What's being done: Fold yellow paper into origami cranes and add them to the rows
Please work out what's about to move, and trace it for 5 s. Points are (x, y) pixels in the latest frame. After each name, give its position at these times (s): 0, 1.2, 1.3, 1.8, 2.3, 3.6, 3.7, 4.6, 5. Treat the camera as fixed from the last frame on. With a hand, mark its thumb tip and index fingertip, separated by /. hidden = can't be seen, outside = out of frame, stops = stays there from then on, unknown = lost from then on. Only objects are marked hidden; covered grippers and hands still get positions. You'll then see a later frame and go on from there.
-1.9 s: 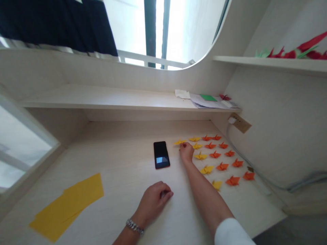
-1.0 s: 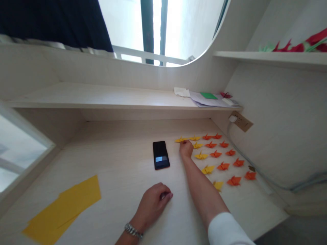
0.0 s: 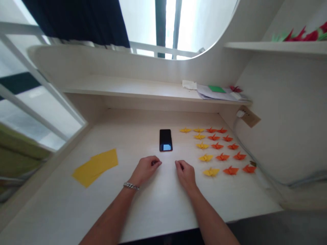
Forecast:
yellow paper sheet: (105, 161) (109, 158) (124, 158) (162, 177) (166, 177) (169, 166) (168, 160) stops
left hand: (161, 162)/(161, 164) (106, 163)/(104, 160) (121, 165)/(120, 159) (153, 177)/(153, 174) (158, 177)/(158, 179) (165, 162)/(164, 156) (165, 161)/(164, 155) (164, 162)/(163, 157) (163, 162)/(163, 157)
right hand: (178, 163)/(176, 166) (176, 164)/(174, 165) (166, 167)/(165, 165) (171, 168)/(170, 173) (175, 168)/(177, 166) (180, 171)/(173, 166) (174, 166)/(172, 163) (174, 158)/(173, 156) (174, 159)/(172, 157)

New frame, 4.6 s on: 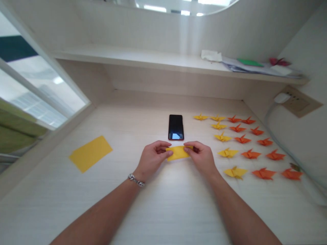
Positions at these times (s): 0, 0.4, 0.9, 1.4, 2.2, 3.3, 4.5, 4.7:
yellow paper sheet: (178, 152) (178, 154) (177, 157) (177, 157) (178, 156) (177, 156) (176, 166) (176, 167)
left hand: (173, 152)/(171, 146) (172, 152)/(171, 146) (175, 154)/(177, 150) (174, 154)/(176, 148) (174, 153)/(176, 148) (174, 153)/(176, 148) (178, 157)/(178, 161) (178, 158)/(179, 162)
right hand: (186, 149)/(184, 145) (186, 150)/(183, 146) (183, 151)/(181, 147) (183, 152)/(183, 145) (183, 150)/(184, 145) (183, 151)/(183, 145) (181, 154)/(181, 149) (181, 154)/(181, 148)

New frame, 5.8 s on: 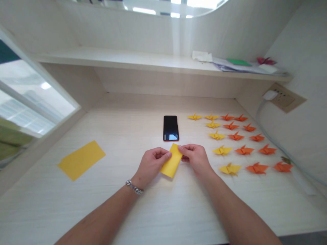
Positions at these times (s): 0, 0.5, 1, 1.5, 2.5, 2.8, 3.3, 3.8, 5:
yellow paper sheet: (172, 161) (175, 164) (173, 165) (171, 162) (176, 155) (176, 155) (175, 155) (177, 153) (171, 144)

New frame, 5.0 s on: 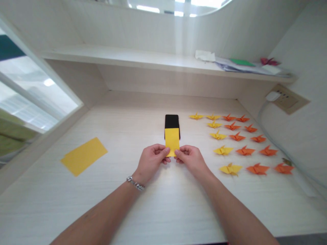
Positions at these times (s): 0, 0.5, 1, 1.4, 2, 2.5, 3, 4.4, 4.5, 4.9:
yellow paper sheet: (172, 142) (171, 145) (171, 145) (171, 145) (171, 150) (171, 157) (174, 161) (179, 166) stops
left hand: (172, 150)/(171, 151) (171, 149)/(171, 152) (170, 148)/(172, 153) (170, 148)/(172, 154) (174, 154)/(173, 152) (173, 153)/(175, 151) (175, 156)/(175, 155) (176, 155)/(175, 162) stops

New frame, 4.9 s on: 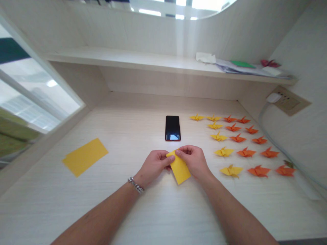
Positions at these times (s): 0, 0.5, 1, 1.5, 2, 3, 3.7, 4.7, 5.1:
yellow paper sheet: (179, 167) (179, 168) (179, 167) (179, 167) (175, 161) (173, 166) (169, 161) (177, 168) (170, 165)
left hand: (177, 157)/(176, 163) (177, 156)/(174, 163) (177, 156)/(174, 164) (177, 156)/(173, 163) (174, 152)/(171, 158) (171, 152)/(170, 159) (165, 147)/(164, 149) (170, 159)/(173, 155) (173, 159)/(174, 156)
right hand: (176, 152)/(177, 152) (178, 150)/(177, 152) (179, 149)/(176, 153) (176, 151)/(176, 152) (177, 150)/(177, 155) (176, 161)/(176, 165) (181, 159)/(179, 161) (184, 155)/(183, 157) (179, 158)/(180, 158)

